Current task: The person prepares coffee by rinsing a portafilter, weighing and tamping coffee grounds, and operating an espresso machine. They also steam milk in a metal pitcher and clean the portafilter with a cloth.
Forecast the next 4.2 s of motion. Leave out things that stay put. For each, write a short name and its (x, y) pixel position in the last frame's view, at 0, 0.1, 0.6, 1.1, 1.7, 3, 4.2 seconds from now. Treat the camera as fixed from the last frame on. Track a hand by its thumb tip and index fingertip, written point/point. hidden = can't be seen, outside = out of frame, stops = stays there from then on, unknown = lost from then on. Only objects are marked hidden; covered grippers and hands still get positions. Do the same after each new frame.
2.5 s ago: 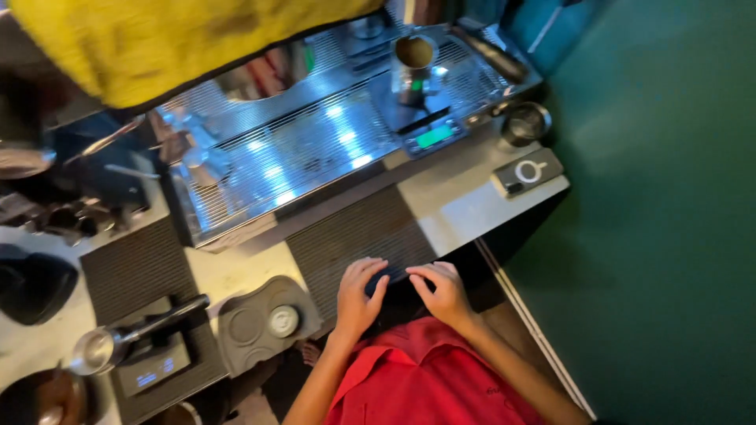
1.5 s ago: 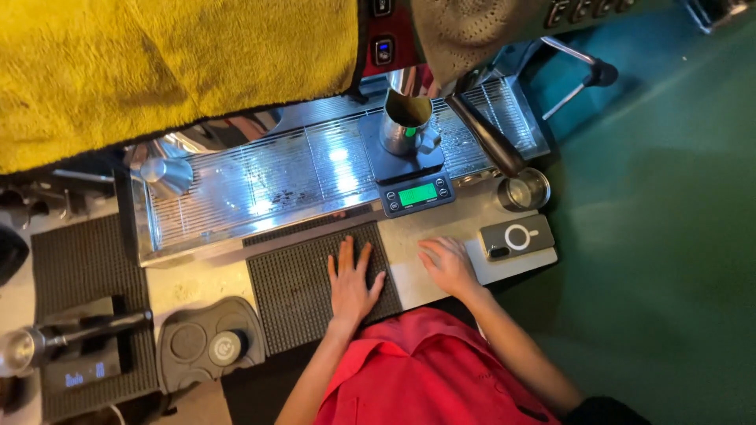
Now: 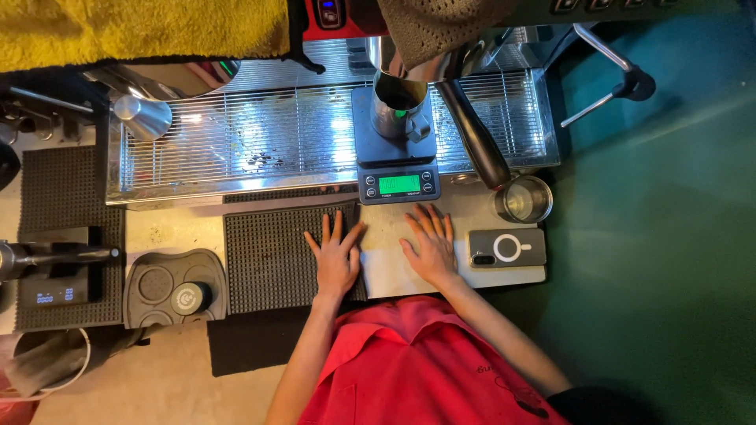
left hand: (352, 243)/(364, 224) (353, 243)/(365, 239) (358, 247)/(366, 236) (358, 248)/(367, 231) stops

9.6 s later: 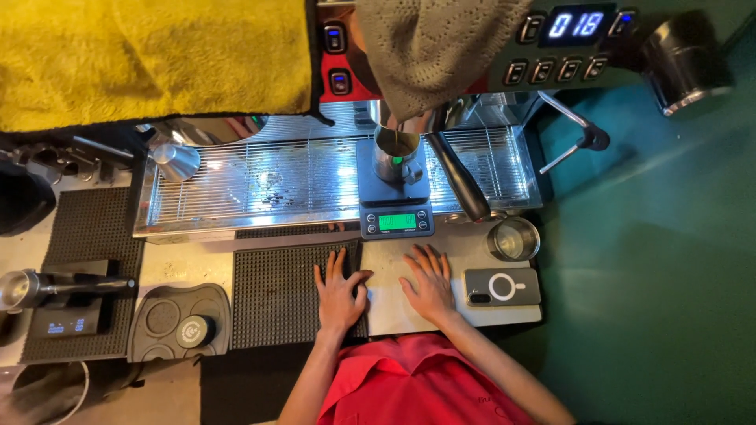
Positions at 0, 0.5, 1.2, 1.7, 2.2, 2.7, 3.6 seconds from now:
left hand: (361, 283)/(372, 275) (360, 282)/(369, 270) (362, 282)/(356, 257) (363, 280)/(358, 260) stops

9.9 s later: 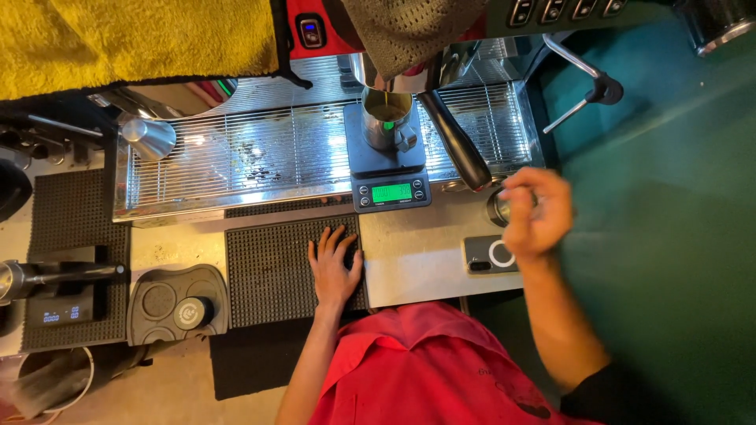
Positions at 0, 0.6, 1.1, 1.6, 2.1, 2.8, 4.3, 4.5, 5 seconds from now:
black digital scale with green display: (386, 159) (386, 159) (386, 159) (386, 159) (386, 162) (299, 172) (301, 179) stops
small steel pitcher: (387, 118) (387, 118) (387, 118) (387, 118) (389, 119) (282, 128) (274, 123) stops
portafilter with black handle: (445, 126) (445, 126) (445, 126) (445, 126) (445, 126) (445, 126) (369, 130) (390, 153) (280, 273)
left hand: (357, 250)/(355, 236) (356, 253)/(353, 239) (355, 256)/(353, 241) (356, 253)/(349, 233) (373, 218)/(341, 185) (297, 225)/(258, 199) (360, 256)/(362, 251) (362, 257)/(364, 251) (270, 290)/(270, 281)
right hand: (514, 185)/(510, 182) (533, 113)/(585, 52) (547, 85)/outside (613, 130)/(600, 85) (430, 193)/(435, 167) (340, 206)/(347, 175) (350, 139)/(355, 129) (368, 169)/(370, 159) (332, 281)/(316, 281)

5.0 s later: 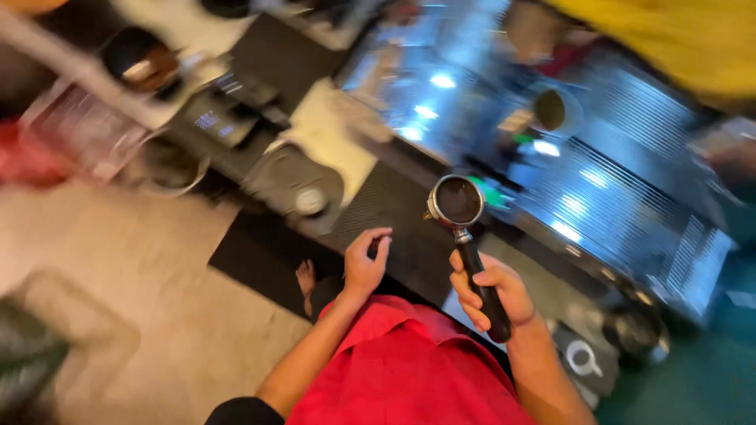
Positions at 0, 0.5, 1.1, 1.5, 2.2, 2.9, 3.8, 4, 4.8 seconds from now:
portafilter with black handle: (468, 246) (184, 181) (141, 160) (141, 159) (124, 145) (122, 154) (131, 153) (118, 151) (202, 186)
brown cleaning cloth: hidden (146, 163) (112, 154) (67, 141) (116, 142) (110, 143) (115, 155) (108, 162) (122, 153)
left hand: (385, 237)/(391, 230) (124, 202)/(159, 204) (81, 149)/(102, 163) (39, 129)/(73, 156) (119, 144)/(143, 158) (126, 159)/(126, 144) (134, 153)/(151, 160) (103, 166)/(125, 181) (158, 179)/(169, 170)
right hand: (476, 279)/(456, 266) (216, 194)/(211, 199) (179, 192)/(176, 164) (179, 192)/(175, 163) (165, 192)/(160, 180) (165, 182)/(157, 182) (170, 193)/(169, 191) (162, 189)/(159, 159) (221, 216)/(213, 211)

